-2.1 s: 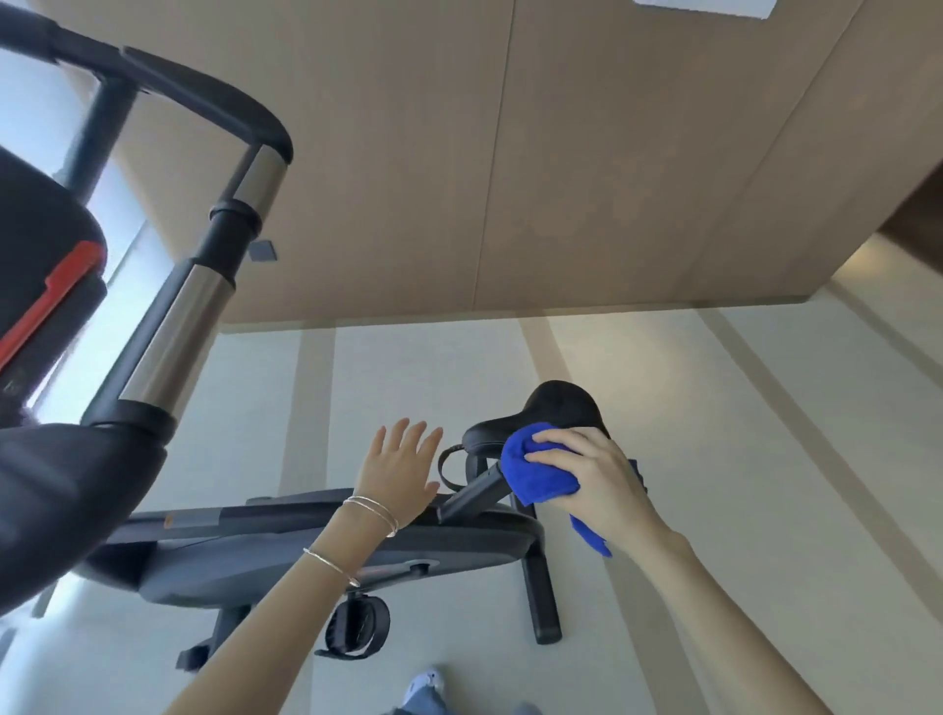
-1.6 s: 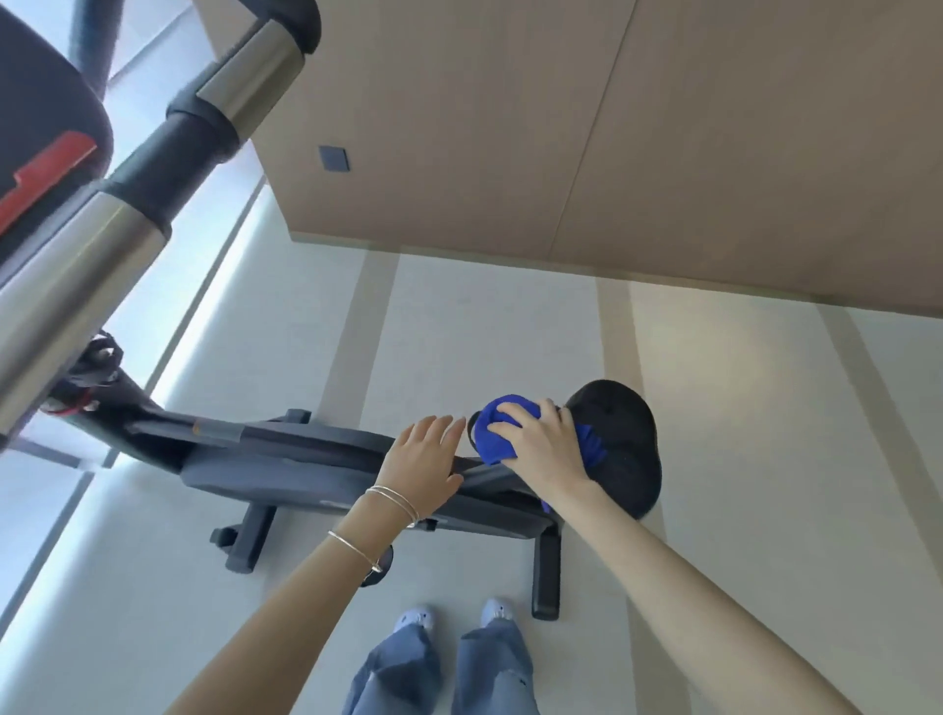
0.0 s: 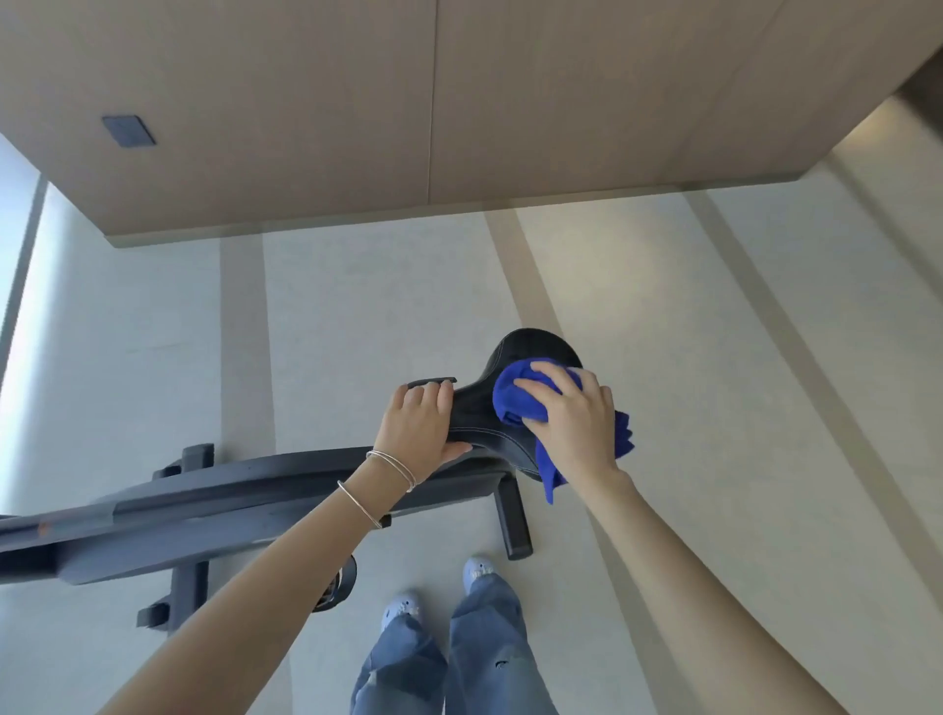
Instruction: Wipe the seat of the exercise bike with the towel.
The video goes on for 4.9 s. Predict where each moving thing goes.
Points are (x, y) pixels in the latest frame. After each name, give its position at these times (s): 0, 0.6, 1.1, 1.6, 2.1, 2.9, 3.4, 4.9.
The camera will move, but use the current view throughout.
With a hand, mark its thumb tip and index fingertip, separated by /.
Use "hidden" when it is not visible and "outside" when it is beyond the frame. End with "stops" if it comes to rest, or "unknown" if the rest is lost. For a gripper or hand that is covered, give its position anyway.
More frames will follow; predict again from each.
blue towel: (542, 407) (535, 363) (527, 373) (543, 384) (577, 435) (572, 486) (583, 479) (505, 409)
right hand: (534, 419)/(524, 387) (514, 359)/(507, 329) (514, 389)/(511, 357) (530, 391)/(521, 359) (585, 457)/(579, 418) (592, 508)/(547, 493) (599, 511)/(560, 478) (503, 414)/(472, 396)

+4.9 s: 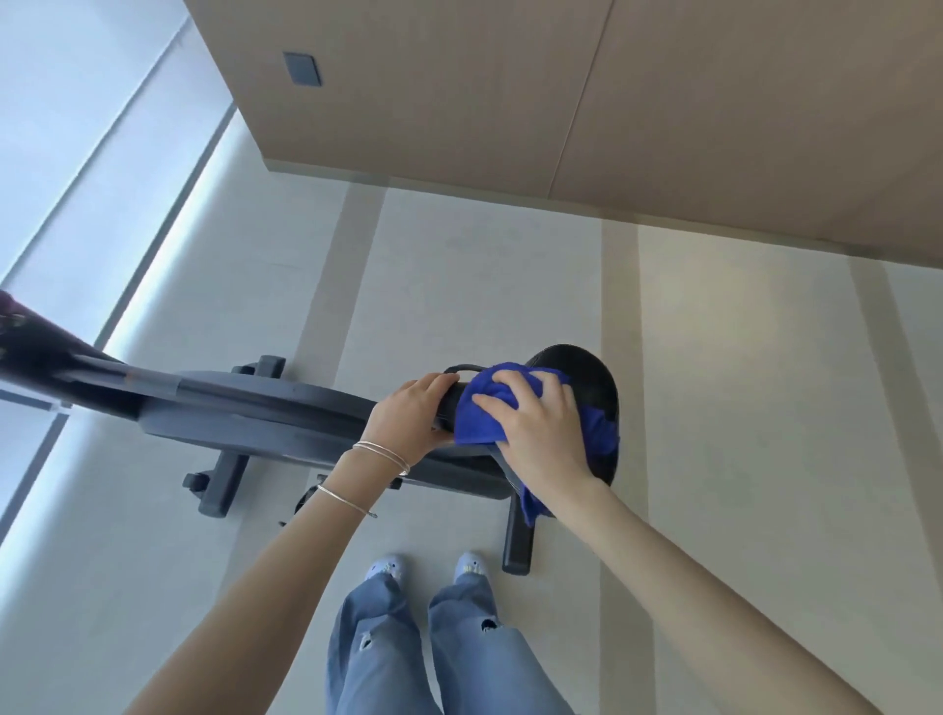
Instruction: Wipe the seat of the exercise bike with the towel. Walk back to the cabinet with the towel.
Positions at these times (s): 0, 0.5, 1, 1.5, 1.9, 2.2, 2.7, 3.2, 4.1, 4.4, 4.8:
blue towel: (516, 419) (577, 365) (545, 377) (458, 397) (568, 397) (602, 475) (781, 588) outside outside outside outside
left hand: (460, 427)/(456, 377) (453, 428)/(455, 371) (428, 410)/(429, 368) (396, 418)/(390, 369) (463, 427)/(468, 366) (484, 435)/(502, 371) (636, 454)/(674, 398) outside outside outside outside
right hand: (511, 423)/(487, 394) (562, 343)/(542, 338) (524, 365)/(503, 370) (448, 397)/(422, 391) (558, 407)/(539, 392) (605, 497)/(596, 459) (771, 593)/(779, 541) outside outside outside outside

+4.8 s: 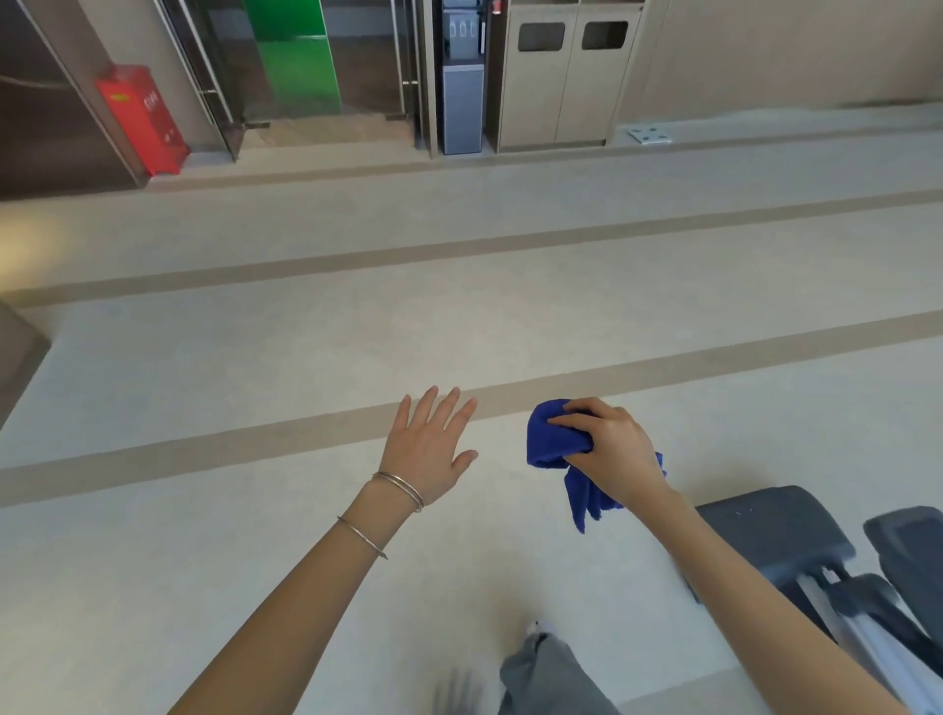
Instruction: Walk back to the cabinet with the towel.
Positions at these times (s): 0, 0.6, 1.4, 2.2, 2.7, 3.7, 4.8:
blue towel: (567, 448) (582, 289) (572, 195) (550, 152) (570, 110) (572, 66) (589, 40)
left hand: (475, 442)/(471, 391) (514, 292)/(510, 258) (522, 198)/(520, 176) (514, 155)/(514, 139) (541, 116)/(539, 101) (545, 66)/(548, 54) (568, 47)/(567, 37)
right hand: (571, 443)/(551, 424) (583, 286)/(568, 275) (574, 192)/(564, 187) (551, 149)/(544, 145) (569, 108)/(563, 105) (573, 65)/(566, 62) (589, 40)/(583, 37)

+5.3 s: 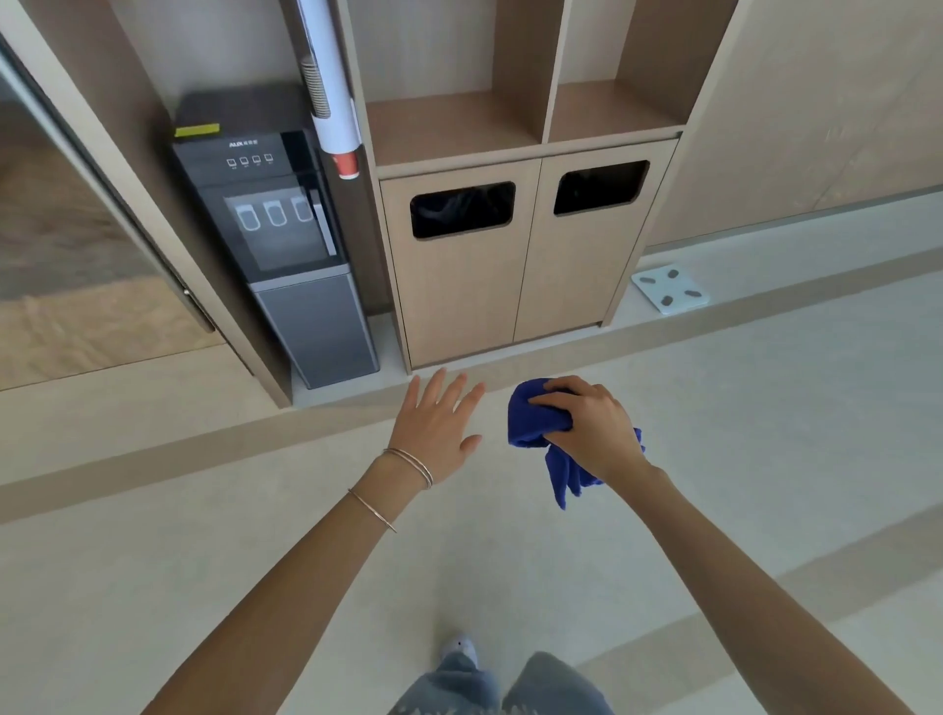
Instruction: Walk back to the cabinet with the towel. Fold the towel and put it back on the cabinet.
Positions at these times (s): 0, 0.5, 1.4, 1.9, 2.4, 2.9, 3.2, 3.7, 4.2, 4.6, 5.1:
blue towel: (548, 426) (538, 308) (512, 179) (484, 135) (471, 134) (479, 128) (478, 132) (475, 140) (475, 141) (479, 121) (466, 116)
left hand: (481, 429)/(481, 376) (479, 322)/(478, 284) (473, 196)/(468, 169) (448, 151)/(444, 125) (446, 146)/(434, 124) (468, 137)/(467, 115) (470, 127)/(469, 124) (456, 130)/(450, 137) (457, 134)/(454, 120) (462, 122)/(455, 118) (451, 98)/(443, 102)
right hand: (550, 424)/(530, 403) (539, 306)/(523, 292) (512, 178)/(500, 165) (482, 132)/(470, 117) (470, 134)/(460, 122) (497, 125)/(490, 122) (500, 114)/(490, 116) (475, 122)/(478, 120) (478, 114)/(478, 116) (483, 92)/(479, 91) (480, 91)/(482, 94)

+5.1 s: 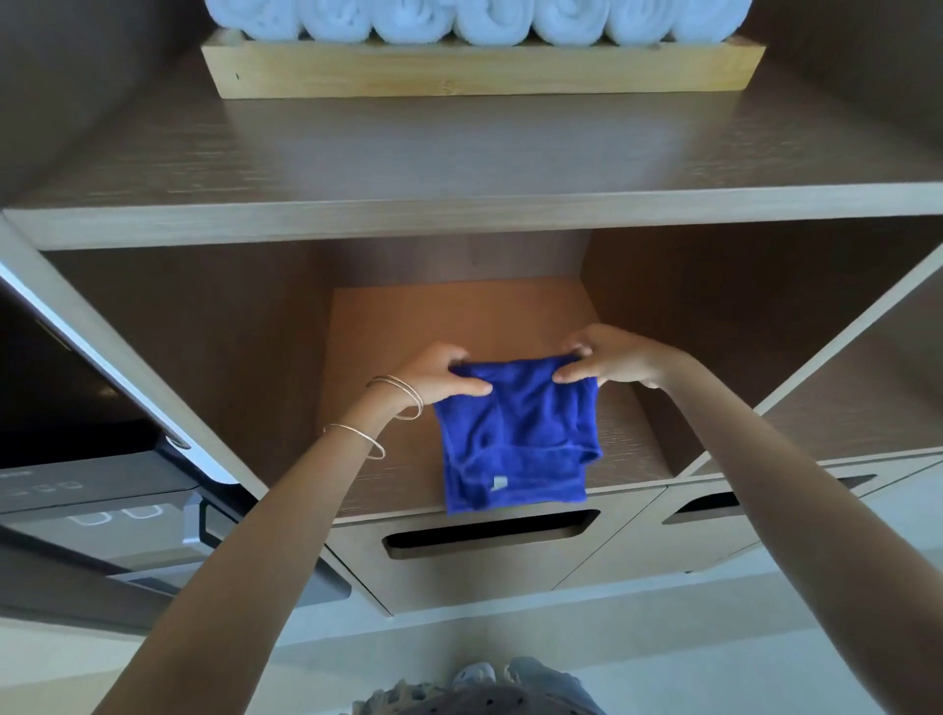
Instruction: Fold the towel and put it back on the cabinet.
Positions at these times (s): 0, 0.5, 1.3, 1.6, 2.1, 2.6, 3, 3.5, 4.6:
blue towel: (517, 431) (507, 421) (509, 430) (509, 446) (508, 447) (510, 450) (510, 441) (521, 430) (561, 333)
left hand: (491, 388)/(472, 389) (467, 474)/(477, 459) (485, 411)/(480, 372) (480, 391)/(481, 384) (477, 392)/(477, 374) (475, 389)/(468, 369) (486, 478)/(489, 399) (476, 472)/(493, 420) (514, 369)/(544, 337)
right hand: (557, 380)/(561, 380) (566, 474)/(551, 455) (526, 416)/(524, 378) (534, 401)/(536, 391) (538, 417)/(533, 391) (540, 402)/(558, 379) (532, 459)/(531, 401) (555, 470)/(535, 440) (599, 376)/(575, 345)

